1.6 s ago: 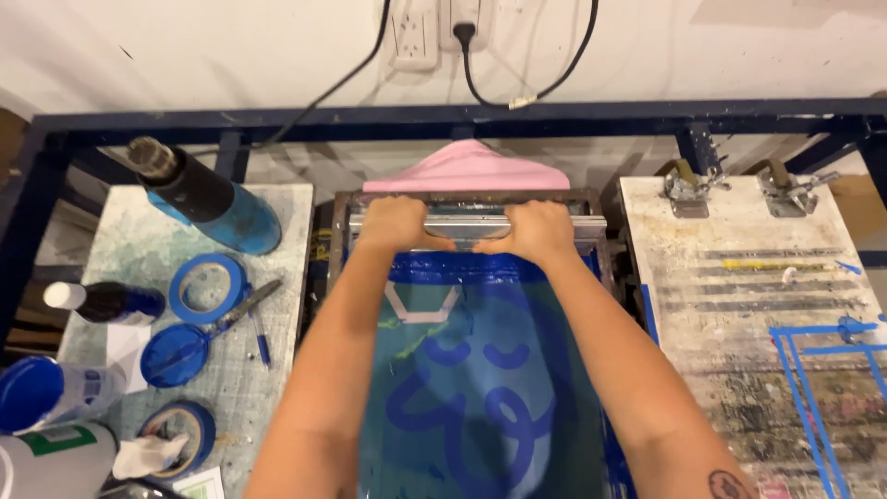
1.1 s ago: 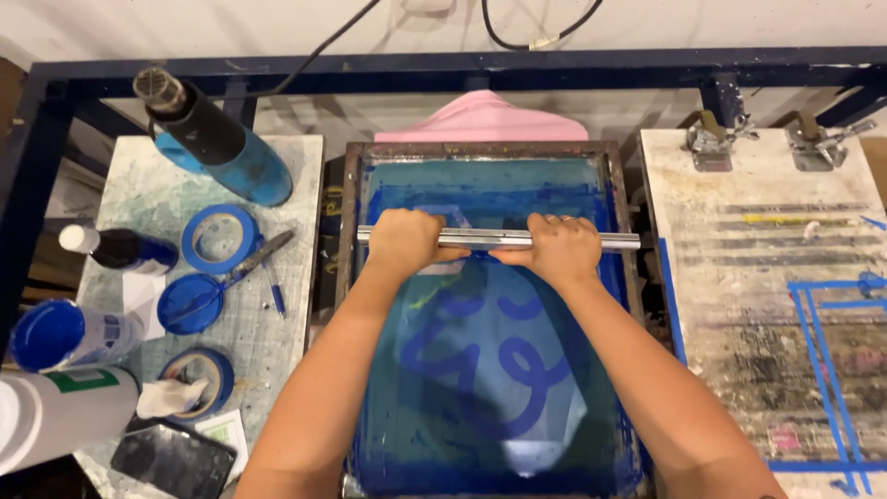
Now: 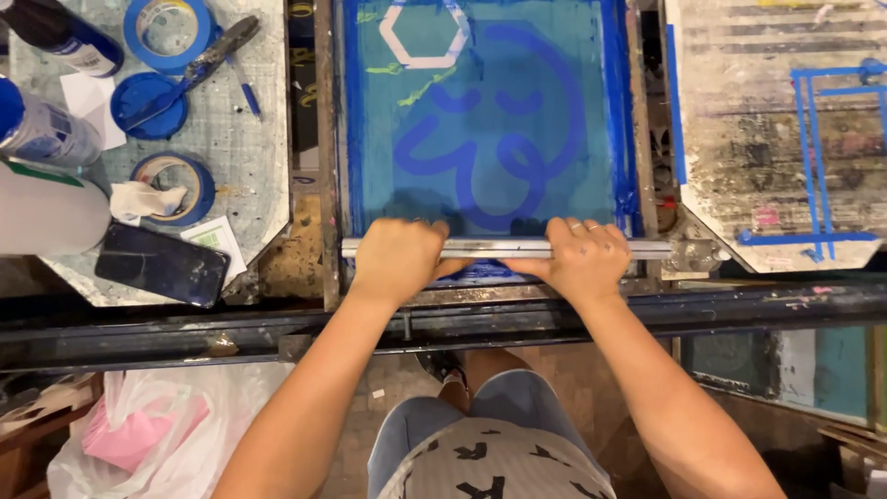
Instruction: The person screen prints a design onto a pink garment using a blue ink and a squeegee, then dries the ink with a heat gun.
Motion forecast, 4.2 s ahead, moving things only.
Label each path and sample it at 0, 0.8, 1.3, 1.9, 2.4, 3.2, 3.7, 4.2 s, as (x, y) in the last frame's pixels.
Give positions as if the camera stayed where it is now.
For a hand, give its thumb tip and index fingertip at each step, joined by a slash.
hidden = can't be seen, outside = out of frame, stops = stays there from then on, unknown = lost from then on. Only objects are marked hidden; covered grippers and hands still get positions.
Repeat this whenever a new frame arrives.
metal squeegee with blue blade: (504, 249) (501, 17) (490, 28) (491, 54) (498, 177) (494, 213) (563, 35) (642, 96)
screen printing frame: (488, 104) (488, 104) (488, 104) (488, 104) (488, 104) (488, 104) (488, 104) (480, 131)
left hand: (459, 268)/(432, 245) (467, 40)/(426, 21) (438, 27)/outside (444, 77)/(414, 63) (452, 195)/(421, 177) (455, 237)/(415, 216) (397, 8)/outside (308, 205)/(324, 223)
right hand: (502, 265)/(559, 249) (503, 42)/(552, 12) (512, 50)/(535, 20) (508, 75)/(561, 49) (517, 197)/(574, 174) (519, 236)/(565, 206) (611, 72)/(618, 83) (672, 109)/(650, 150)

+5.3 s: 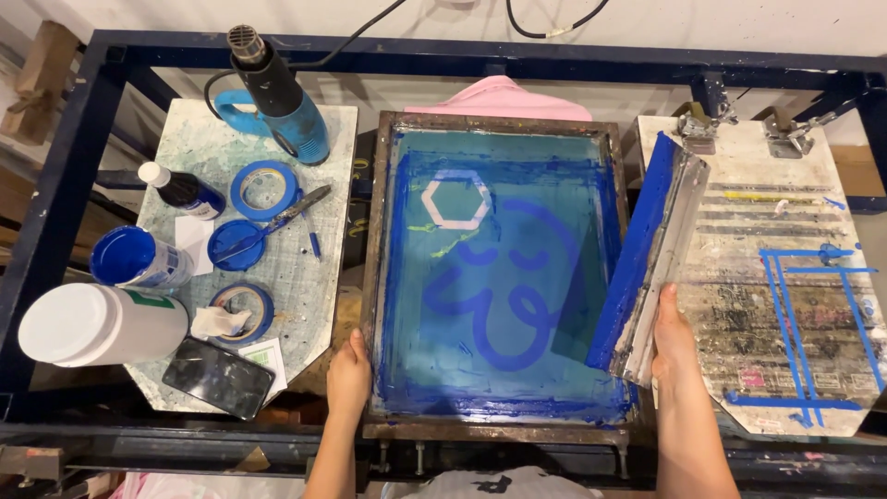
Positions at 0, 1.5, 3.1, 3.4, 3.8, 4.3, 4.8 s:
metal squeegee with blue blade: (651, 261) (880, 305) hidden outside outside outside outside
screen printing frame: (502, 270) (641, 281) (844, 311) (823, 304) (784, 317) stops
left hand: (356, 333)/(367, 363) (459, 338)/(474, 361) (744, 407)/(714, 401) (723, 407)/(695, 403) (703, 419)/(682, 423) (706, 411)/(677, 413) (702, 412)/(678, 416)
right hand: (672, 281)/(646, 303) outside/(837, 359) unknown

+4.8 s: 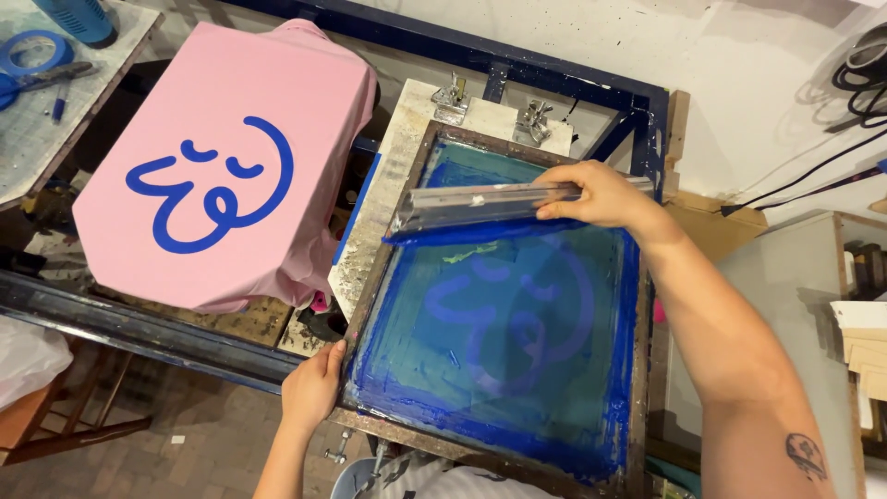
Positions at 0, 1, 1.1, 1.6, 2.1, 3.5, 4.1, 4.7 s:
metal squeegee with blue blade: (510, 211) (429, 260) (403, 261) (407, 253) (499, 288) (622, 312) (541, 187) (534, 163)
screen printing frame: (502, 305) (510, 298) (504, 296) (503, 294) (502, 303) (483, 301) (494, 300) (493, 306)
right hand: (539, 216)/(528, 193) (437, 245)/(419, 251) (419, 240)/(396, 246) (425, 233)/(406, 242) (490, 268)/(499, 272) (624, 271)/(608, 274) (544, 203)/(550, 193) (528, 175)/(558, 172)

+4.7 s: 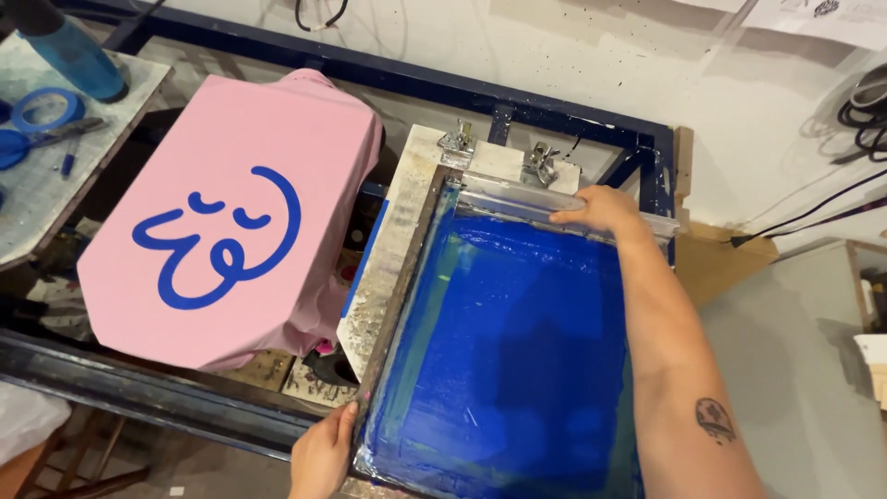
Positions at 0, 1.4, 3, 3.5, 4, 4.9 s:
metal squeegee with blue blade: (554, 211) outside (568, 199) stops
screen printing frame: (516, 353) (514, 396) hidden (594, 388) (597, 375) hidden
right hand: (546, 219)/(575, 214) outside/(538, 492) (695, 373)/(681, 365) (749, 429)/(679, 410) (763, 422)/(697, 414) (135, 157)/(117, 142)

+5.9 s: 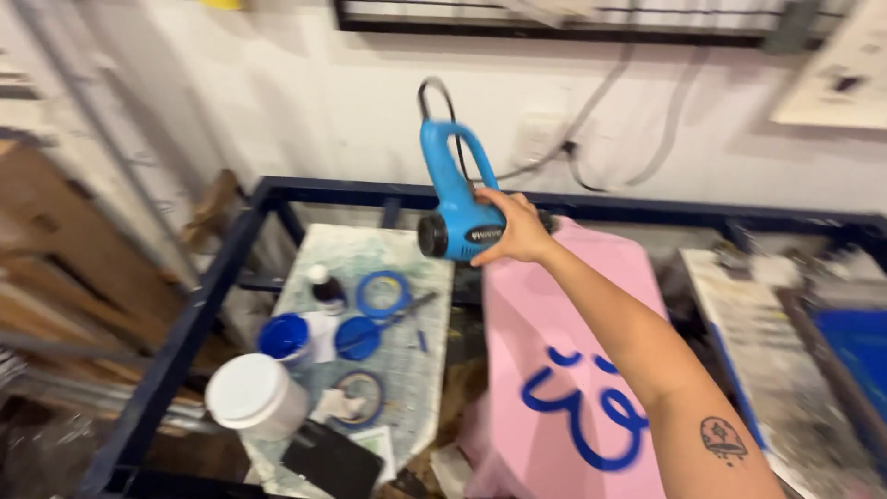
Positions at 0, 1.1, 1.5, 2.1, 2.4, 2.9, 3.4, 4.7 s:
blue and black heat gun: (471, 226) (645, 280) (623, 286) (611, 294) (608, 295) (607, 309) (640, 295) (757, 356)
left hand: outside/(445, 484) (482, 489)/(465, 469) outside outside outside outside stops
right hand: (475, 268)/(473, 195) (604, 323)/(608, 265) (586, 331)/(594, 272) (574, 343)/(582, 281) (571, 343)/(578, 284) (581, 356)/(576, 294) (603, 341)/(610, 277) (712, 389)/(736, 323)

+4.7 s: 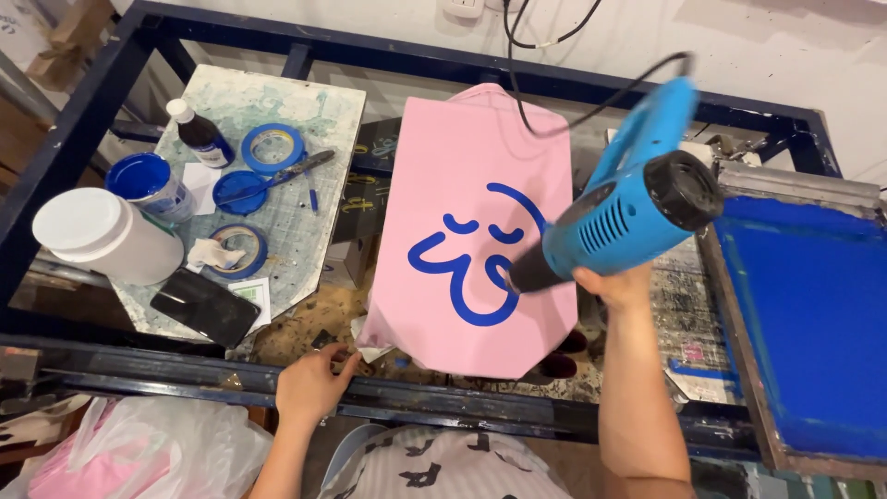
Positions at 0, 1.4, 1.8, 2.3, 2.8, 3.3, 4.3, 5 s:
blue and black heat gun: (621, 222) (519, 152) (516, 144) (532, 149) (574, 134) (613, 148) (612, 95) (649, 150)
left hand: (358, 357)/(346, 353) (361, 358)/(351, 353) (359, 356)/(350, 352) (359, 355)/(347, 349) (389, 349)/(372, 318) (454, 317)/(430, 267) (480, 392)/(483, 332) (479, 399)/(487, 338)
right hand: (580, 256)/(620, 195) (485, 198)/(509, 135) (466, 194)/(494, 139) (496, 199)/(528, 126) (504, 182)/(554, 121) (547, 196)/(595, 142) (562, 129)/(619, 79) (605, 185)/(647, 136)

